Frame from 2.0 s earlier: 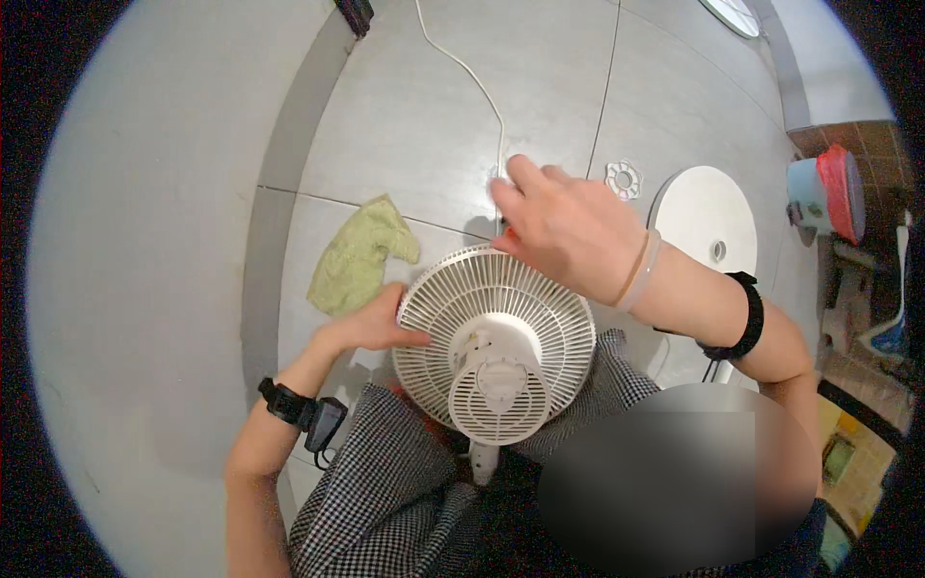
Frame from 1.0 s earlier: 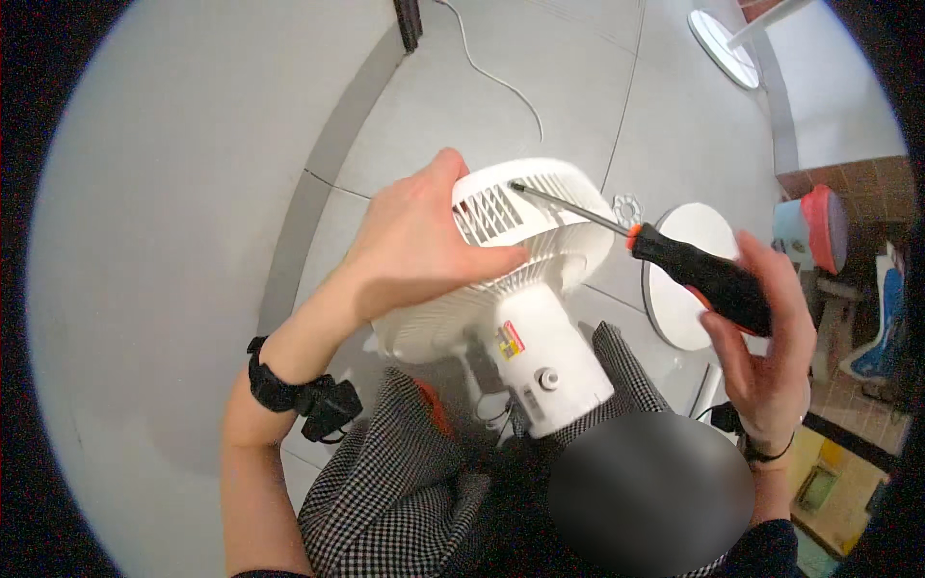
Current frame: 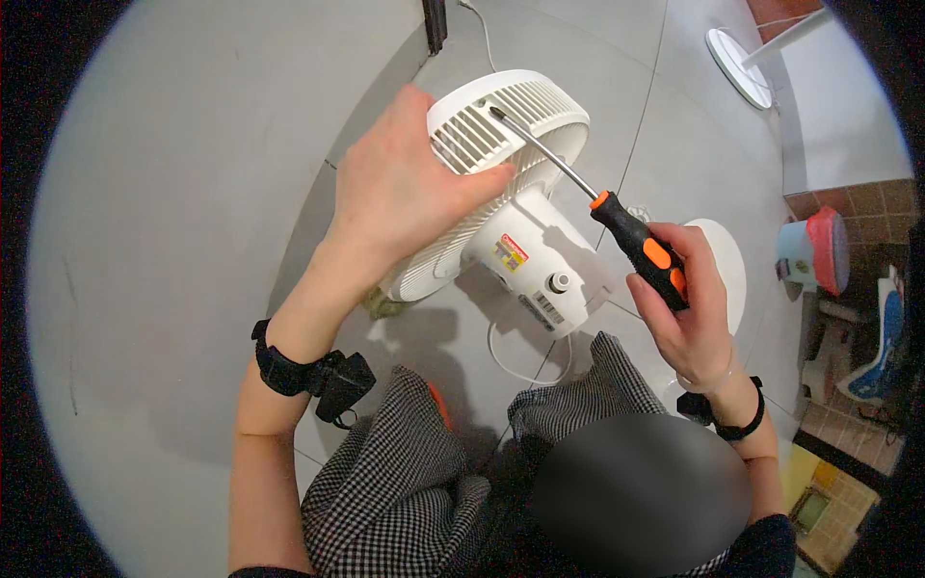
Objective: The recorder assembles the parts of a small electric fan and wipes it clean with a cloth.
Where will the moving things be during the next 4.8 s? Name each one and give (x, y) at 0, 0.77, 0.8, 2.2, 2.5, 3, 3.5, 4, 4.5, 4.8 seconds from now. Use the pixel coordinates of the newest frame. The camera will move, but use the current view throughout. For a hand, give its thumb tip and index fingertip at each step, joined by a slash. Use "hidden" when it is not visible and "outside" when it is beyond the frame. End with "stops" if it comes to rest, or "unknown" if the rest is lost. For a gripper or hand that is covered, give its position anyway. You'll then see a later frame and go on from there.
white fan head: (499, 210) (500, 212) (500, 212) (502, 213) (499, 215) (503, 213) (513, 214) (531, 222) (534, 223) (537, 228)
black and orange screwdriver: (611, 212) (622, 207) (624, 207) (625, 202) (620, 198) (614, 203) (625, 209) (631, 233) (646, 223) (637, 233)
left hand: (491, 171)/(430, 130) (500, 173)/(442, 132) (499, 173)/(442, 132) (509, 171)/(445, 126) (507, 168)/(441, 130) (507, 166)/(444, 127) (518, 170)/(456, 124) (526, 178)/(474, 126) (533, 180)/(478, 129) (533, 182)/(485, 129)
right hand: (636, 285)/(652, 233) (653, 285)/(668, 228) (655, 284)/(670, 228) (653, 276)/(691, 211) (664, 279)/(684, 214) (634, 289)/(664, 229) (642, 262)/(655, 212) (660, 252)/(627, 259) (659, 265)/(673, 223) (680, 243)/(637, 234)

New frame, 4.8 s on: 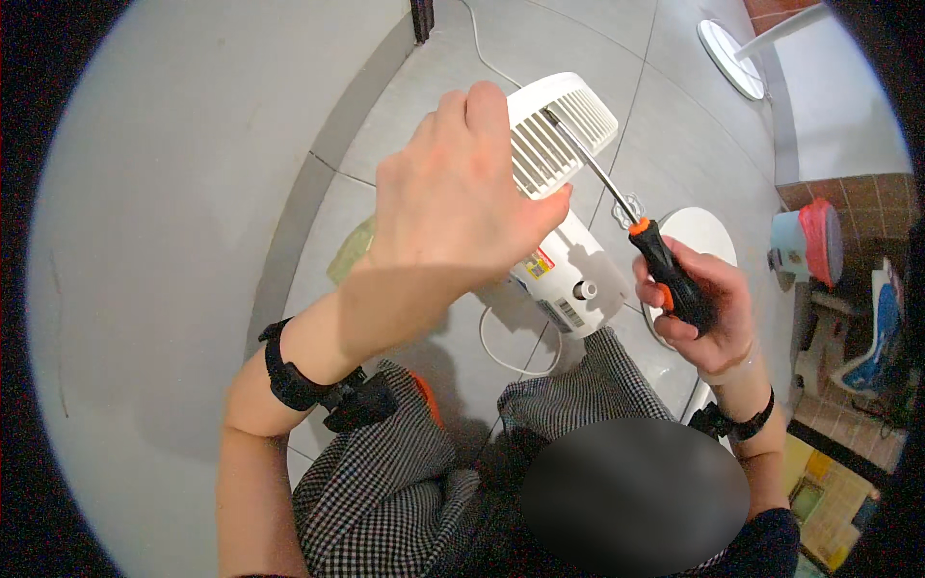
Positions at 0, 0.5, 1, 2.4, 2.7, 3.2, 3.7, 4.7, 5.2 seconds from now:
white fan head: (549, 234) (535, 230) (533, 226) (535, 226) (542, 225) (539, 212) (529, 207) (524, 214) (526, 221)
black and orange screwdriver: (646, 237) (653, 213) (638, 221) (643, 214) (642, 218) (646, 201) (631, 197) (625, 199) (631, 208)
left hand: (544, 184)/(495, 128) (542, 179)/(487, 126) (532, 177)/(472, 127) (539, 177)/(479, 130) (548, 175)/(487, 128) (548, 161)/(482, 119) (539, 156)/(470, 113) (522, 164)/(458, 116) (524, 167)/(457, 119)
right hand: (690, 250)/(646, 237) (666, 285)/(691, 216) (656, 290)/(679, 245) (660, 261)/(677, 226) (687, 250)/(653, 227) (666, 260)/(689, 216) (665, 290)/(664, 210) (646, 268)/(679, 233) (689, 256)/(654, 241)

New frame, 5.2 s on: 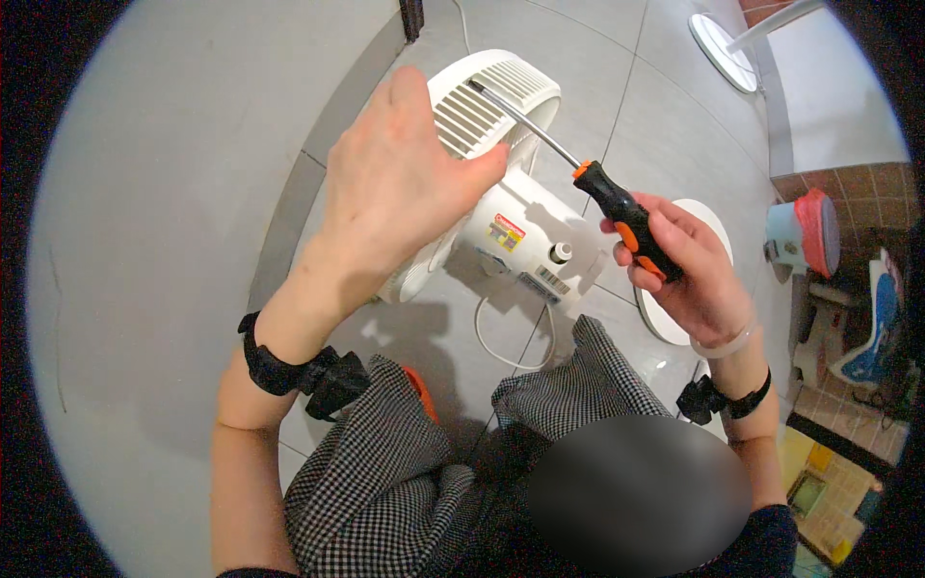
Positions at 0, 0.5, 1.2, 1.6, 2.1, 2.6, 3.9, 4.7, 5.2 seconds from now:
right hand: (651, 218)/(620, 211) (640, 211)/(624, 198) (627, 243)/(650, 197) (624, 240)/(631, 209) (631, 227)/(637, 180) (634, 244)/(651, 199) (626, 244)/(641, 196) (626, 249)/(644, 178) (616, 253)/(646, 204)

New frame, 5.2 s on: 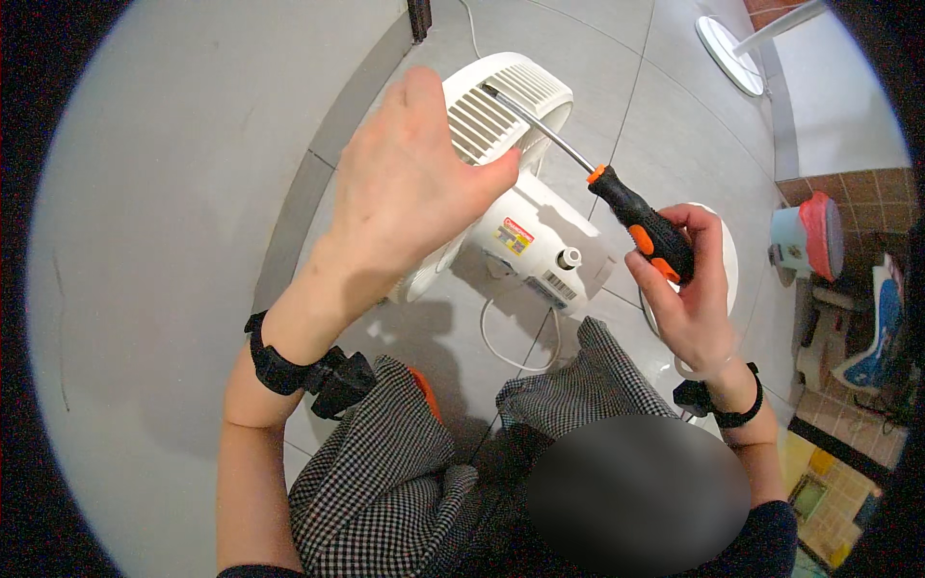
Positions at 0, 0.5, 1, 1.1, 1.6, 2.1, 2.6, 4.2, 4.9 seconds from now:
black and orange screwdriver: (604, 182) (600, 182) (609, 187) (610, 189) (621, 190) (611, 187) (619, 198) (602, 192) (611, 195)
left hand: (498, 153)/(437, 116) (497, 149)/(437, 112) (510, 148)/(443, 112) (510, 153)/(444, 116) (519, 154)/(454, 113) (505, 156)/(447, 112) (522, 159)/(459, 116) unknown
right hand: (633, 262)/(665, 213) (633, 258)/(652, 219) (632, 251)/(659, 215) (632, 249)/(660, 217) (641, 253)/(652, 206) (659, 223)/(634, 207) (635, 249)/(658, 215) (654, 255)/(633, 220) (647, 256)/(638, 209)

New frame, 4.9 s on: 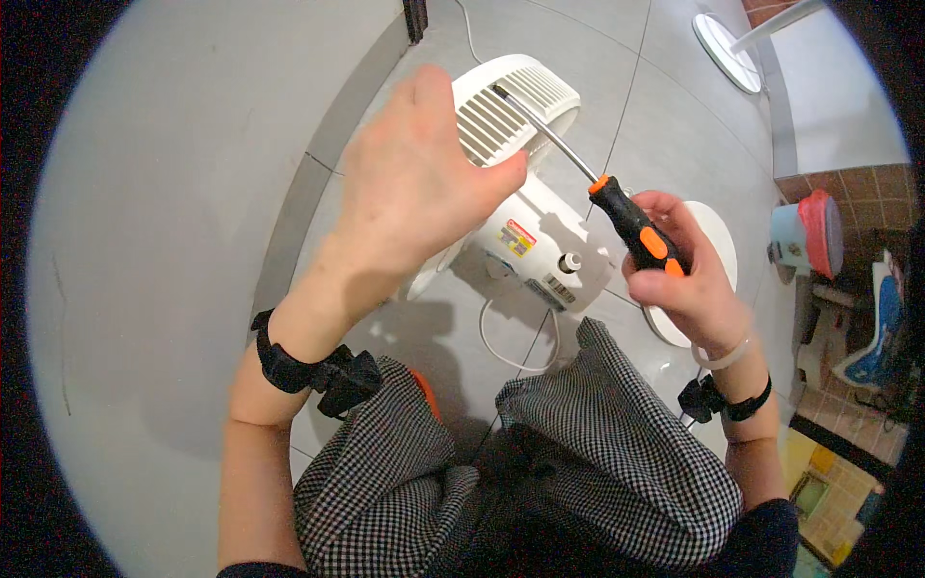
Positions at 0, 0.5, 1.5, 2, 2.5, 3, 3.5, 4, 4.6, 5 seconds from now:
white fan head: (506, 201) (517, 207) (503, 208) (500, 209) (509, 211) (471, 190) (469, 176) (435, 173) (466, 188) (460, 178)
black and orange screwdriver: (606, 192) (623, 196) (614, 198) (606, 193) (612, 204) (654, 150) (631, 167) (640, 171) stops
left hand: (507, 151)/(444, 112) (519, 157)/(464, 110) (505, 160)/(446, 112) (502, 165)/(445, 123) (515, 166)/(459, 116) (463, 131)/(411, 99) (447, 110)/(398, 86) (357, 102)/(360, 119) (348, 123)/(387, 135) (380, 134)/(401, 139)
right hand: (643, 251)/(633, 206) (673, 215)/(641, 219) (637, 272)/(662, 224) (677, 225)/(635, 243) (643, 244)/(638, 229) (684, 170)/(663, 171) (628, 189)/(641, 175) (518, 242)/(524, 225) (570, 247)/(566, 248) (554, 262)/(552, 251)

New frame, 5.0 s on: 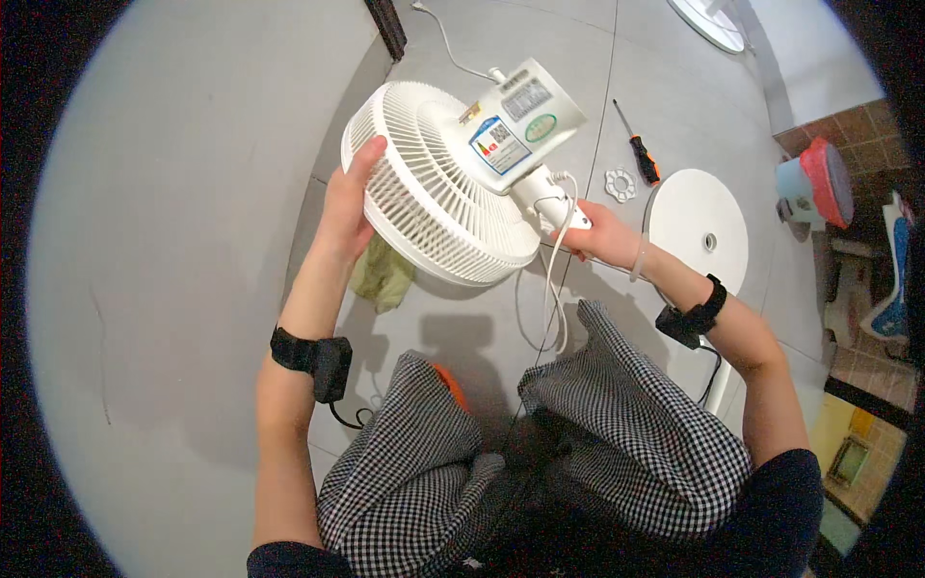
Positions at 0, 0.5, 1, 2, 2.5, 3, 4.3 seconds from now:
white fan head: (455, 171) (622, 89) (626, 96) (500, 128) (499, 138) (531, 145) (511, 131)
white fan pole tube: (718, 387) (718, 387) (718, 387) (718, 387) (718, 387) (718, 387) (734, 246)
left hand: (375, 140)/(397, 142) (499, 157)/(401, 1) (424, 150)/(472, 125) (389, 138)/(430, 135) (452, 196)/(517, 223) (526, 165)/(542, 188) (565, 153)/(569, 173)
right hand: (555, 238)/(555, 229) (578, 230)/(572, 204) (626, 216)/(587, 221) (563, 173)/(544, 204) (521, 193)/(490, 227) (595, 330)/(588, 334) (698, 264)/(729, 215)

